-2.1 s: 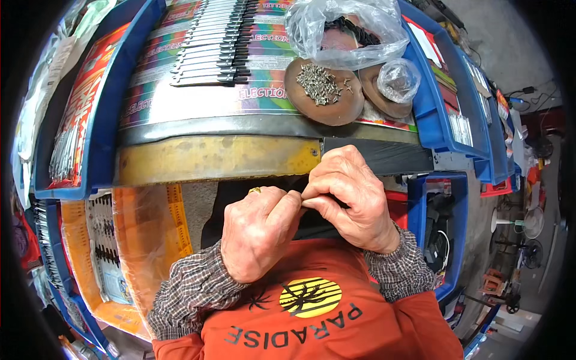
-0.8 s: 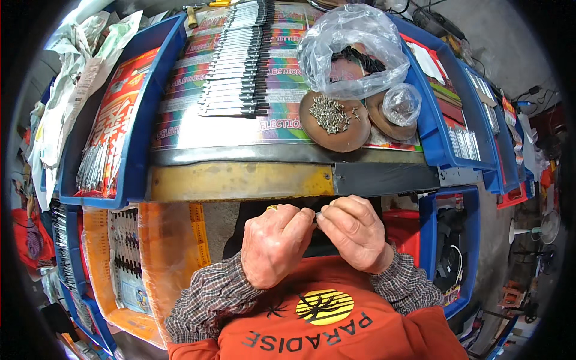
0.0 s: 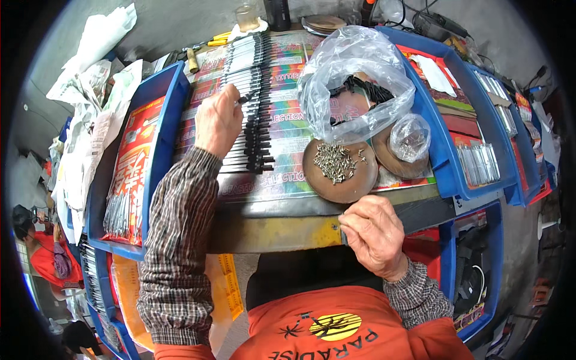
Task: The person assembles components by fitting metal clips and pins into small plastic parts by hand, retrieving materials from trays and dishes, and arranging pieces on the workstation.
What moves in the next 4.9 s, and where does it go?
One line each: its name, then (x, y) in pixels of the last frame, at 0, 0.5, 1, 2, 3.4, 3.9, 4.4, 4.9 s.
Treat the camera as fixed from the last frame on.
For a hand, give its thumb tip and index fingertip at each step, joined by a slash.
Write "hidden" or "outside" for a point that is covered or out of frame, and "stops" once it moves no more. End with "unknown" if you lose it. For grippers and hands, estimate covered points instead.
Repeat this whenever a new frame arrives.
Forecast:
metal compass with black plastic head: (240, 101) (251, 75) hidden hidden hidden hidden hidden hidden
slim metal compass leg: hidden hidden hidden hidden hidden (119, 158) (177, 176) (222, 194)
left hand: (235, 105)/(234, 97) (243, 77)/(247, 70) (245, 73)/(252, 65) (161, 100)/(160, 104) (103, 176)/(102, 176) (119, 172)/(119, 164) (177, 193)/(177, 187) (221, 210)/(219, 206)
right hand: (345, 225)/(346, 215) (345, 237)/(344, 226) (342, 239)/(343, 225) (355, 219)/(352, 212) (394, 213)/(398, 209) (480, 146)/(479, 144) (453, 154)/(449, 139) (451, 155)/(451, 140)

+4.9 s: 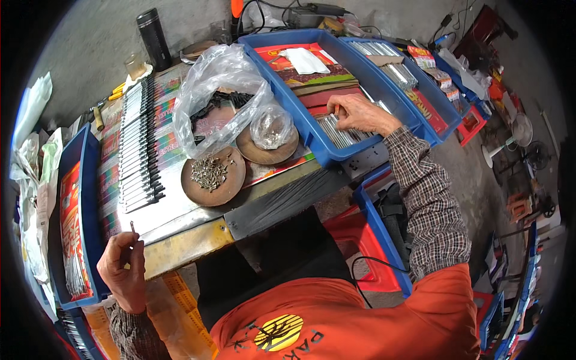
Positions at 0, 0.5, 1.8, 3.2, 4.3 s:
slim metal compass leg: (133, 230) (156, 242) (233, 256) (238, 248) (207, 246)
flat metal compass leg: (334, 118) (339, 105) (241, 255) (241, 249) (211, 246)
left hand: (137, 245)/(134, 241) (160, 255)/(156, 253) (233, 261)/(236, 255) (246, 259)/(237, 248) (209, 252)/(203, 246)
right hand: (337, 126)/(333, 113) (343, 122)/(345, 119) (238, 271)/(224, 243) (240, 251)/(234, 241) (217, 107)/(216, 106)

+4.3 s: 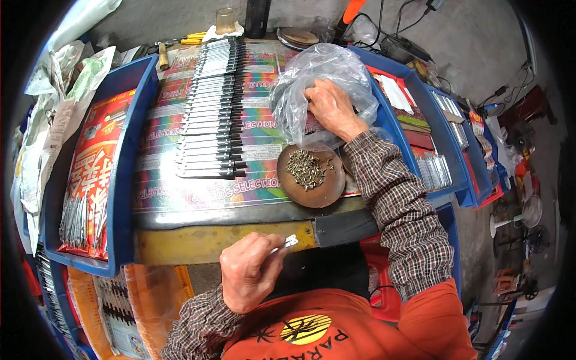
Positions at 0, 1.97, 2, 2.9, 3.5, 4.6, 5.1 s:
slim metal compass leg: (283, 244) (310, 269) (309, 270) hidden hidden hidden hidden
flat metal compass leg: (287, 245) (314, 270) (313, 270) hidden hidden hidden hidden
black plastic compass head: hidden (318, 262) (318, 262) (314, 279) (313, 288) (308, 264) (293, 256)
left hand: (279, 250)/(280, 244) (300, 275)/(305, 268) (299, 275)/(304, 269) (301, 287)/(305, 280) (301, 295)/(303, 288) (292, 272)/(297, 265) (279, 264)/(282, 257)
right hand: (310, 103)/(310, 101) (325, 260)/(317, 253) (324, 260)/(316, 253) (317, 282)/(310, 272) (314, 291)/(310, 280) (340, 215)/(346, 201) (314, 208)/(323, 177)

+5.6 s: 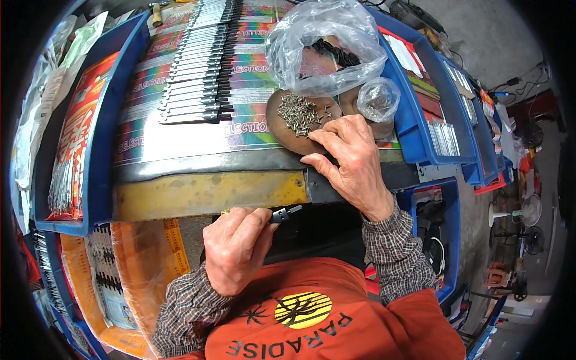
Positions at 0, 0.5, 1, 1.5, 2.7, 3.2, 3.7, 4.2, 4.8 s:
black plastic compass head: (280, 215) (279, 219) (280, 218) (285, 226) (293, 234) (291, 233) (297, 223) (280, 213) (283, 215)
small metal pin: (308, 137) (303, 139) (301, 153) (287, 217) hidden hidden hidden hidden hidden
small metal pin: hidden hidden hidden hidden hidden hidden hidden (295, 132) (302, 154)
left hand: (268, 223)/(268, 215) (268, 225)/(267, 219) (267, 229)/(266, 221) (273, 234)/(276, 223) (283, 241)/(286, 230) (279, 237)/(282, 226) (286, 230)/(287, 215) (264, 223)/(266, 211) (266, 227)/(269, 216)
right hand: (306, 162)/(315, 135) (305, 162)/(309, 137) (309, 151)/(310, 148) (294, 216)/(297, 206) (307, 239)/(303, 224) (300, 237)/(297, 221) (300, 219)/(299, 215) (300, 159)/(301, 131) (310, 155)/(313, 151)

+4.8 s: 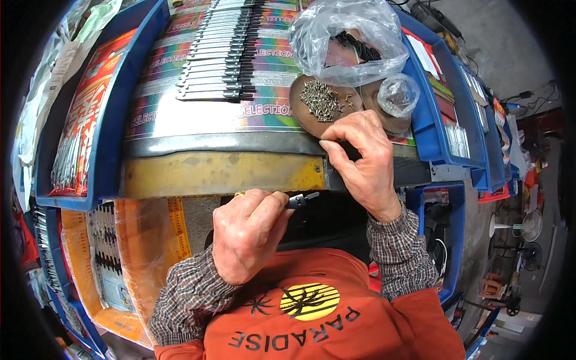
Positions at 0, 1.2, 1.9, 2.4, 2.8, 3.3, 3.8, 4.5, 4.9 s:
black plastic compass head: (297, 201) (297, 209) (302, 214) (289, 178) (222, 36) (234, 17) hidden hidden hidden
left hand: (279, 212)/(283, 201) (288, 219)/(289, 208) (289, 220)/(296, 209) (267, 189)/(272, 179) (215, 41)/(210, 30) (220, 21)/(226, 13) (227, 14)/(235, 10) (233, 3)/(238, 3) (117, 53)/(116, 52)
right hand: (329, 143)/(332, 139) (312, 224)/(308, 208) (305, 203)/(299, 212) (314, 189)/(317, 173) (318, 166)/(321, 156) (319, 183)/(324, 168) (314, 188)/(320, 173) (328, 176)/(329, 171) (330, 165)/(330, 162)

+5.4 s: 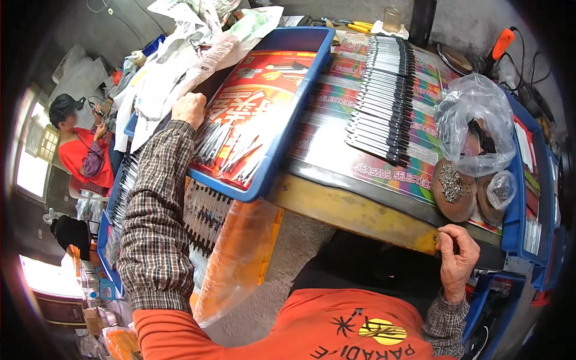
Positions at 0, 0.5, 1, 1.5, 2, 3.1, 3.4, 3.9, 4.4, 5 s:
slim metal compass leg: hidden hidden hidden (209, 92) (224, 88) (343, 168) (395, 214) (435, 259) (432, 264) (431, 267)
flat metal compass leg: hidden hidden hidden hidden hidden (547, 222) (530, 239) (447, 274) (435, 267) (434, 269)
left hand: (200, 106)/(199, 106) (207, 110)/(203, 106) (203, 102)/(200, 99) (197, 96)/(195, 95) (214, 99)/(214, 92) (331, 184)/(337, 179) (383, 225)/(390, 219) (430, 268)/(434, 261) (428, 269)/(434, 262) (429, 271)/(433, 267)
right hand: (441, 232)/(442, 230) (442, 232)/(442, 229) (449, 245)/(452, 242) (534, 226)/(534, 225) (540, 223)/(538, 217) (542, 228)/(545, 231) (522, 248)/(523, 249) (437, 280)/(447, 250) (421, 277)/(438, 246) (419, 280)/(434, 247)

